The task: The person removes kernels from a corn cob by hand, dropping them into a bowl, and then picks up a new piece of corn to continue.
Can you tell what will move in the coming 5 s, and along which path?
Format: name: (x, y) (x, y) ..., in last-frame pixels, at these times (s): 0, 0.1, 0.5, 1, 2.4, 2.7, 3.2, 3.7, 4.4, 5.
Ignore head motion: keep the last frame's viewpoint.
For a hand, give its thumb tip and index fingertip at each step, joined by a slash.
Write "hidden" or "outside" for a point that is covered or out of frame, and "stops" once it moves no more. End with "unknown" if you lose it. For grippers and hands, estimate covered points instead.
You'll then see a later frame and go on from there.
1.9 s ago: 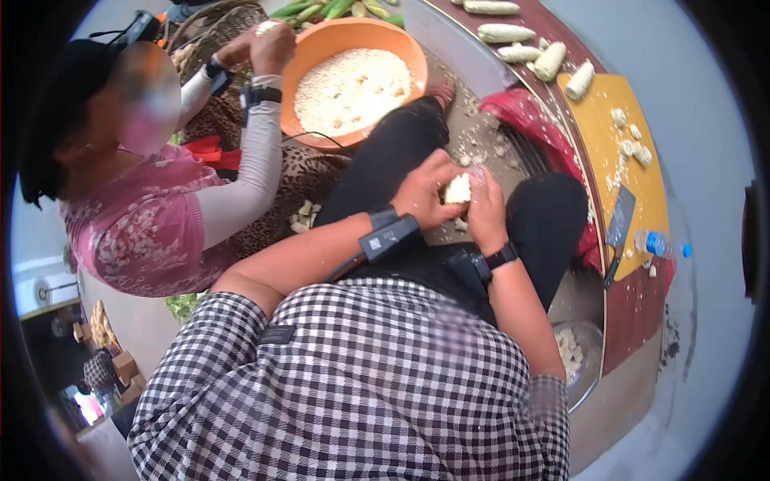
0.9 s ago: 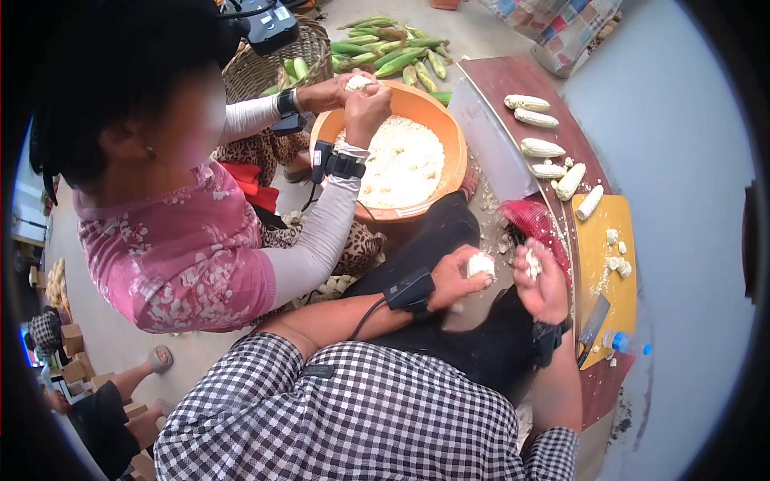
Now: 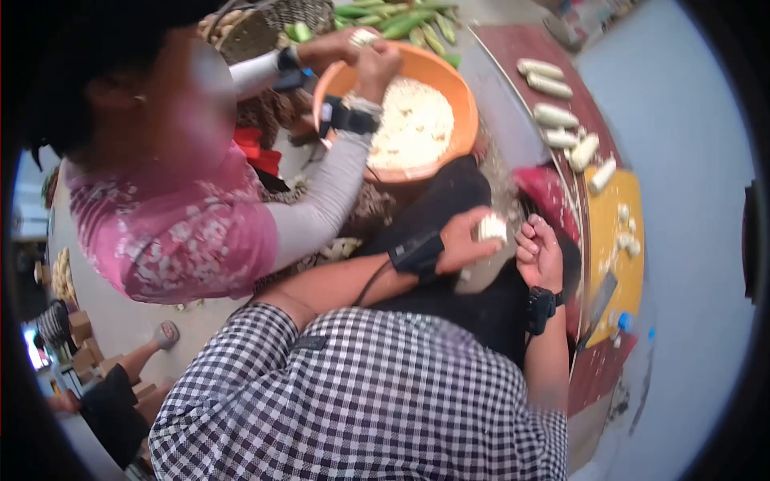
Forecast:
short white corn cob piece: (491, 228) (495, 237) (505, 269) (510, 268) (502, 263) (507, 266) (509, 263) (513, 269) (516, 273) (515, 261)
left hand: (495, 246)/(500, 224) (501, 259)/(507, 239) (507, 281)/(517, 260) (511, 282)/(526, 257) (510, 281)/(520, 253) (511, 280)/(524, 255) (513, 279)/(529, 250) (516, 283)/(532, 255) (515, 282)/(533, 259) (517, 275)/(522, 249)
right hand: (539, 222)/(536, 221) (538, 247)/(531, 246) (519, 266)/(516, 264) (528, 265)/(512, 265) (517, 255)/(505, 255) (525, 254)/(510, 255) (526, 255)/(511, 251) (529, 261)/(516, 257) stops

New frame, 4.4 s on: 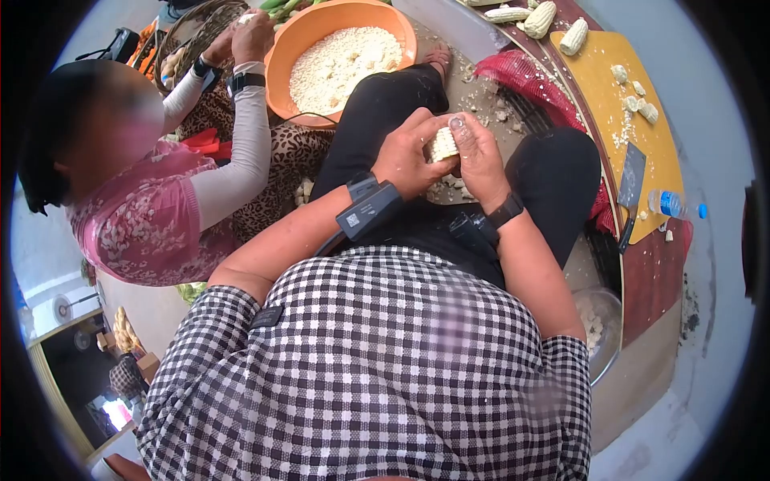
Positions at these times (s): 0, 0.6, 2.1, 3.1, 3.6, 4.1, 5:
left hand: (452, 157)/(459, 120) (451, 148)/(442, 115) (450, 154)/(445, 126) (452, 150)/(443, 120) (450, 154)/(445, 127) stops

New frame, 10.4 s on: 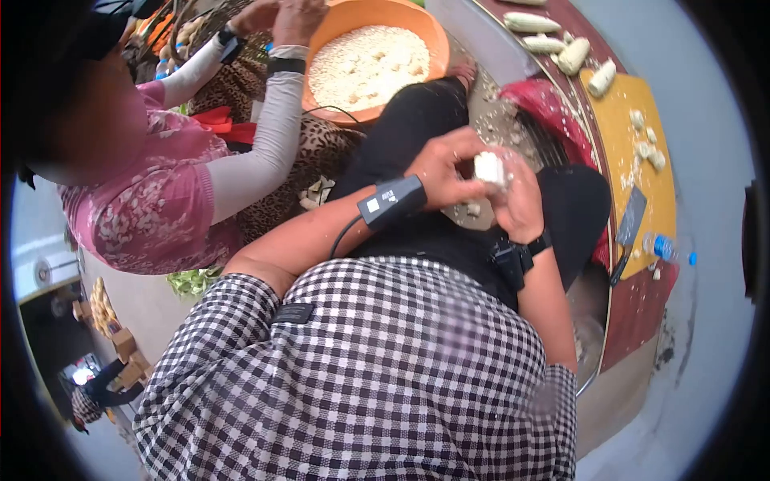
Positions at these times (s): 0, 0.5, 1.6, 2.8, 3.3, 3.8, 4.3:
short white corn cob piece: (488, 168) (479, 164) (449, 129) (457, 149) stops
left hand: (487, 188)/(496, 160) (470, 179)/(482, 140) (446, 146)/(453, 118) (462, 165)/(460, 145) (459, 164)/(456, 146) (460, 161)/(456, 142) (465, 164)/(461, 144)
right hand: (507, 153)/(495, 148) (490, 131)/(482, 131) (475, 67)/(468, 69) (477, 133)/(463, 140) (470, 136)/(459, 141) (474, 132)/(455, 138) (470, 138)/(460, 140)

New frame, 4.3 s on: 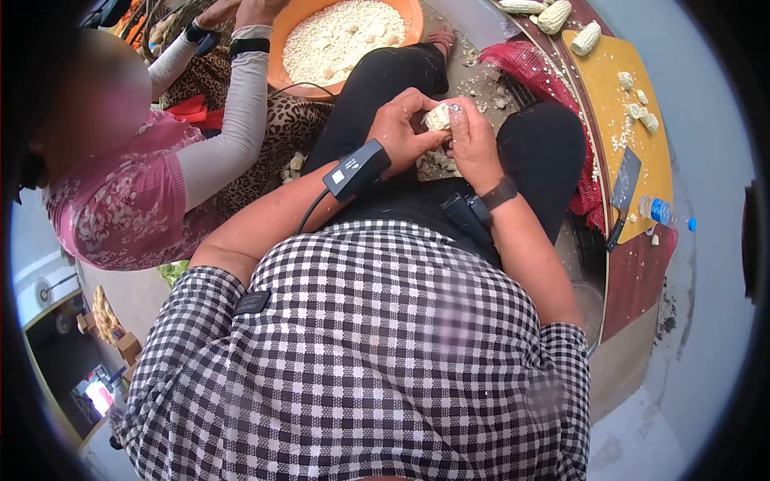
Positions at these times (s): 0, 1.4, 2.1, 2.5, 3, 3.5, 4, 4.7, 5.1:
short white corn cob piece: (438, 118) (440, 126) (443, 127) (439, 120) (440, 113) (495, 176) (602, 337) hidden hidden
left hand: (449, 135)/(443, 114) (449, 140)/(443, 117) (450, 140)/(448, 116) (448, 130)/(452, 113) (445, 124)/(452, 107) (498, 168)/(509, 174) (569, 215)/(567, 216) (644, 110)/(644, 116) (615, 117)/(615, 120)
right hand: (452, 107)/(443, 112) (452, 110)/(447, 116) (460, 113)/(448, 114) (509, 98)/(498, 89) outside (493, 195)/(492, 153) (610, 338)/(607, 327) (656, 326)/(655, 313) (661, 158)/(665, 148)

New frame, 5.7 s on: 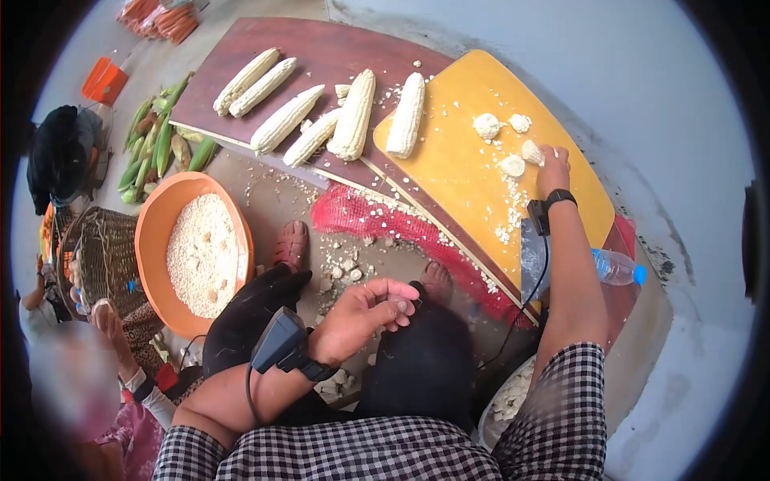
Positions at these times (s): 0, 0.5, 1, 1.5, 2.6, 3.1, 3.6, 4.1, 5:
short white corn cob piece: (547, 154) (504, 345) (316, 450) (293, 425) (286, 411) (283, 407) (276, 409) stops
left hand: (404, 305)/(413, 297) (432, 402)/(452, 349) outside (284, 472)/(277, 447) (288, 454)/(277, 423) (285, 449)/(272, 417) (277, 448)/(270, 417) stops
right hand: (546, 169)/(543, 148) (525, 391)/(506, 352) outside (298, 458)/(293, 444) (291, 441)/(288, 434) (284, 431)/(282, 429) (278, 440)/(277, 436) (285, 443)/(287, 443) (280, 440)/(280, 439)

